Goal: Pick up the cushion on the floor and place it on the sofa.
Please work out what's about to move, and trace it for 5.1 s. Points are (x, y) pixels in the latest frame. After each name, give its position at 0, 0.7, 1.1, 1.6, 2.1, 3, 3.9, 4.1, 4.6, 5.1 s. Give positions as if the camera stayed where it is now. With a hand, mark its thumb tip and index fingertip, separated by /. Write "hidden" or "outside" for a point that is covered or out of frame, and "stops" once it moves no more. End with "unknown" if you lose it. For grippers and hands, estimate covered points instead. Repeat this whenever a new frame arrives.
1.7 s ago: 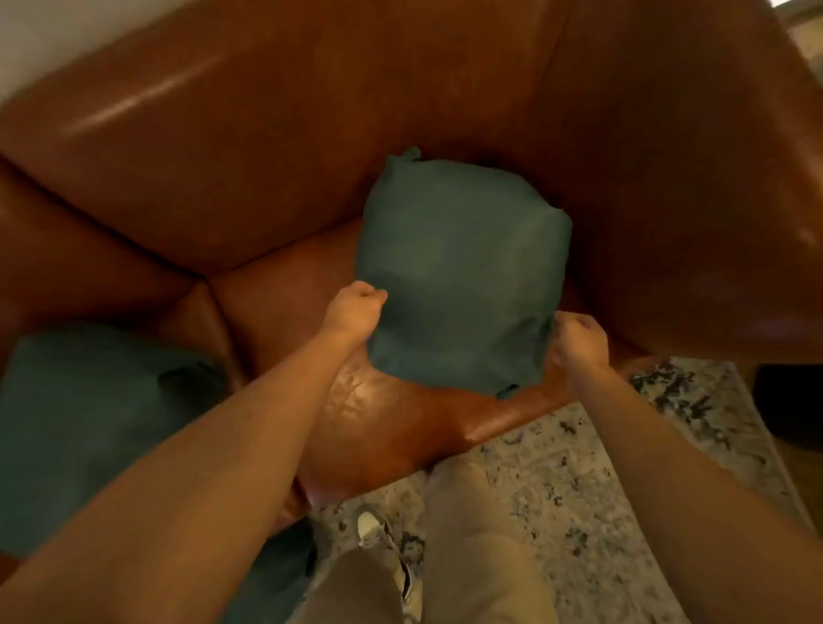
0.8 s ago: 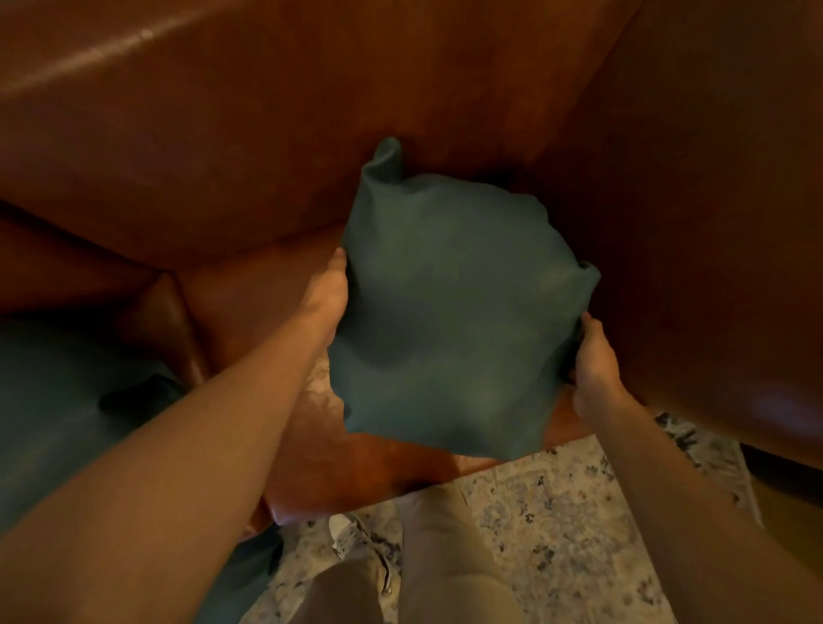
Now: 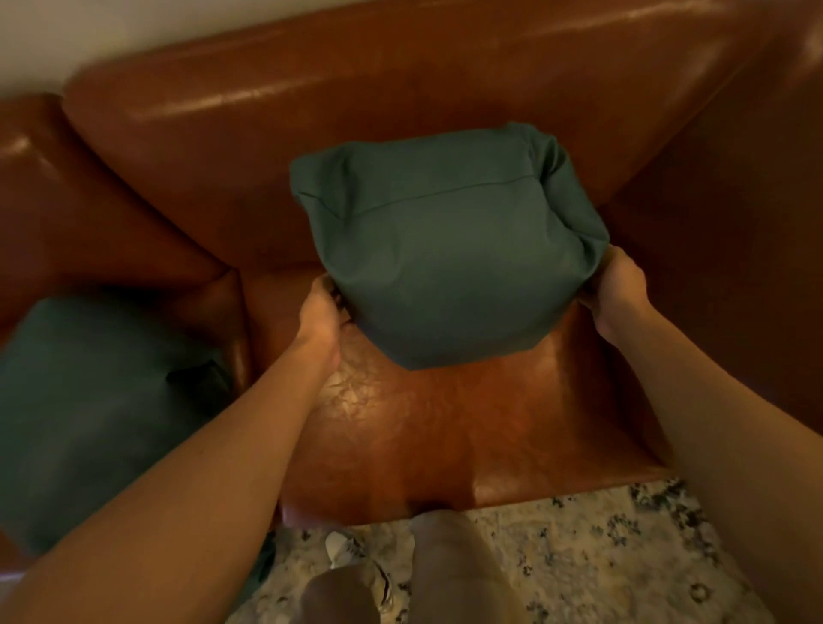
teal fabric cushion: (453, 244) (473, 253) stops
teal fabric cushion: (96, 405) (96, 405) (96, 405) (96, 405) (122, 397) (153, 405) (215, 283) (214, 265) (216, 298) (226, 299)
left hand: (334, 271)/(358, 269) (326, 355)/(337, 352) (249, 472)/(259, 477) (68, 516)/(83, 511) outside outside/(14, 367) (22, 328)/(59, 323) (29, 314)/(63, 310) (49, 354)/(80, 345) (108, 441)/(122, 433)
right hand: (595, 257)/(579, 248) (547, 358)/(532, 356) (396, 437)/(386, 443) (216, 490)/(212, 500) (147, 432)/(171, 441) (162, 414)/(202, 426) (242, 282)/(221, 281) (250, 265)/(225, 267) (260, 298)/(264, 289) (268, 374)/(270, 373)

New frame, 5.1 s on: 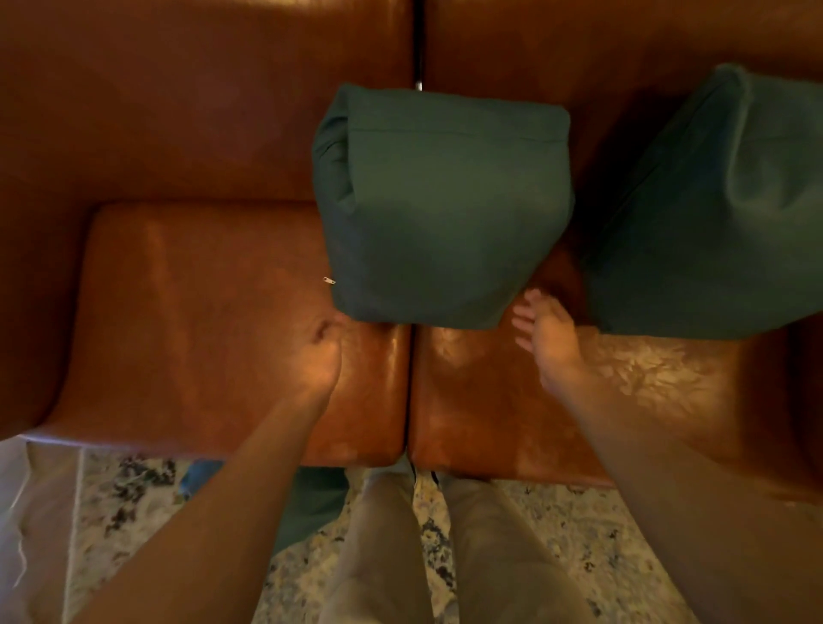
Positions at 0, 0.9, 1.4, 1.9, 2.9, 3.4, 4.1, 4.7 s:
teal zippered fabric cushion: (289, 499) (289, 499) (289, 499) (289, 499) (272, 493) (256, 574) outside outside
left hand: (337, 326)/(347, 322) (218, 581)/(234, 583) outside (158, 564)/(166, 564) (240, 433)/(237, 427) (188, 512)/(210, 504) outside/(4, 557) outside
right hand: (532, 293)/(517, 295) (353, 545)/(361, 541) outside/(298, 623) (256, 623)/(251, 623) (323, 514)/(322, 518) (321, 603)/(328, 590) outside/(236, 618) (157, 313)/(150, 297)

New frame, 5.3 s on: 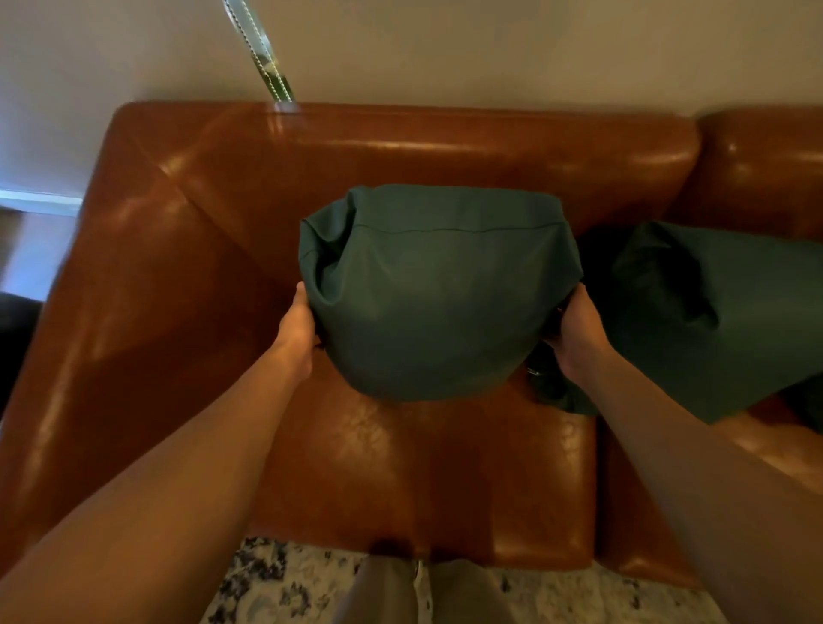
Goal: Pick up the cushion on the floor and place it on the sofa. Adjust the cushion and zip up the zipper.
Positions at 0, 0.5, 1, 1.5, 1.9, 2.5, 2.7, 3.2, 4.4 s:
teal zippered fabric cushion: (437, 289) (430, 283) (393, 273) (403, 276) (415, 274) stops
left hand: (305, 276)/(329, 290) (311, 274)/(332, 285) (295, 291)/(304, 292) (302, 255)/(303, 255) (338, 243)/(337, 233) (323, 219)/(324, 221) (315, 199)/(317, 206) (325, 234)/(320, 214) (322, 245)/(302, 247)
right hand: (564, 273)/(543, 269) (554, 277)/(542, 271) (381, 218)/(383, 208) (345, 245)/(358, 207) (363, 246)/(372, 209) (367, 246)/(378, 211) (370, 249)/(380, 213) (368, 248)/(379, 214) (369, 250)/(380, 220)

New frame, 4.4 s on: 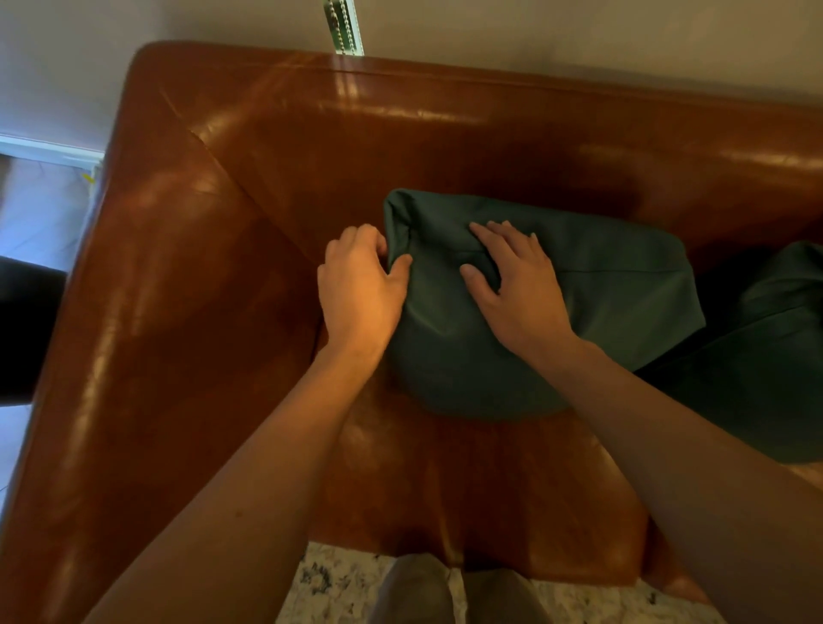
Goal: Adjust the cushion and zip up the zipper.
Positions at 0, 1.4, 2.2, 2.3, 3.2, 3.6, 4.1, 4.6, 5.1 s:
teal zippered fabric cushion: (538, 305) (515, 312) (558, 321) (544, 310) (568, 338) (576, 344) (586, 351) stops
left hand: (407, 253)/(386, 255) (369, 232)/(372, 246) (652, 318)/(655, 291) (684, 303)/(688, 275) (623, 320)/(617, 299) (619, 321)/(611, 298) (693, 327)/(664, 310) (673, 308)/(664, 300) (671, 314)/(661, 307)
right hand: (467, 263)/(477, 223) (447, 246)/(444, 217) (709, 315)/(706, 288) (692, 313)/(674, 289) (649, 324)/(649, 324) (692, 320)/(691, 325) (695, 322)/(696, 328) (697, 316)/(687, 300) (674, 307)/(652, 312)

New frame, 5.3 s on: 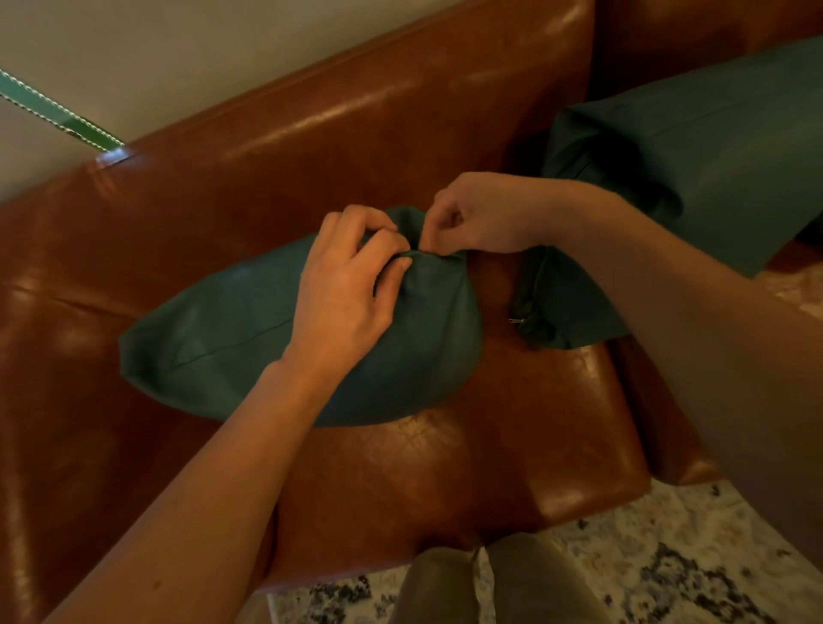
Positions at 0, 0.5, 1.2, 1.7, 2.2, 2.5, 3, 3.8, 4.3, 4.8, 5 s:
teal zippered fabric cushion: (318, 324) (316, 323) (317, 327) (314, 330) (313, 327) (310, 320) (308, 311) (274, 334) (324, 334) (332, 354) (339, 356)
left hand: (404, 249)/(398, 247) (392, 256)/(389, 247) (402, 227)/(402, 227) (390, 207)/(398, 213) (385, 197)/(398, 201) (411, 223)/(381, 213) (409, 221)/(400, 204) (347, 246)/(313, 203) (202, 289)/(228, 352) (139, 348)/(156, 341) (198, 370)/(195, 373)
right hand: (418, 247)/(416, 259) (444, 198)/(445, 219) (472, 206)/(457, 220) (433, 212)/(450, 219) (411, 226)/(426, 233) (432, 202)/(434, 227) (419, 165)/(439, 221) (490, 282)/(475, 293) (491, 346)/(480, 351) (502, 309)/(498, 325) (443, 287)/(462, 307)

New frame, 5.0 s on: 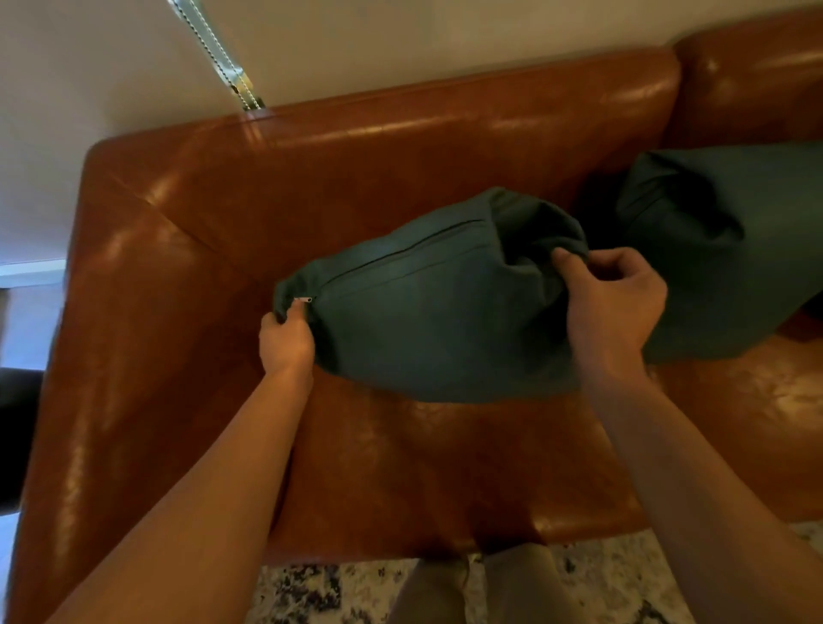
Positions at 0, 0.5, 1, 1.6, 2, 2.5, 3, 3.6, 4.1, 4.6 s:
teal zippered fabric cushion: (440, 302) (432, 303) (399, 296) (401, 282) (400, 284) (403, 290) (403, 297) (396, 298) (399, 291) (400, 282)
left hand: (297, 300)/(284, 307) (406, 294)/(388, 261) (317, 271)/(319, 293) (293, 272)/(293, 259) (294, 264)/(293, 268) (305, 271)/(307, 264) (299, 259)/(299, 259) (282, 266)/(287, 264) (294, 263)/(284, 267) (273, 250)/(286, 253)
right hand: (564, 246)/(576, 265) (455, 253)/(466, 255) (500, 266)/(501, 276) (331, 242)/(338, 215) (341, 251)/(346, 229) (348, 261)/(353, 241) (308, 239)/(308, 214) (295, 230)/(301, 233) (297, 217)/(303, 221) (333, 264)/(338, 237)

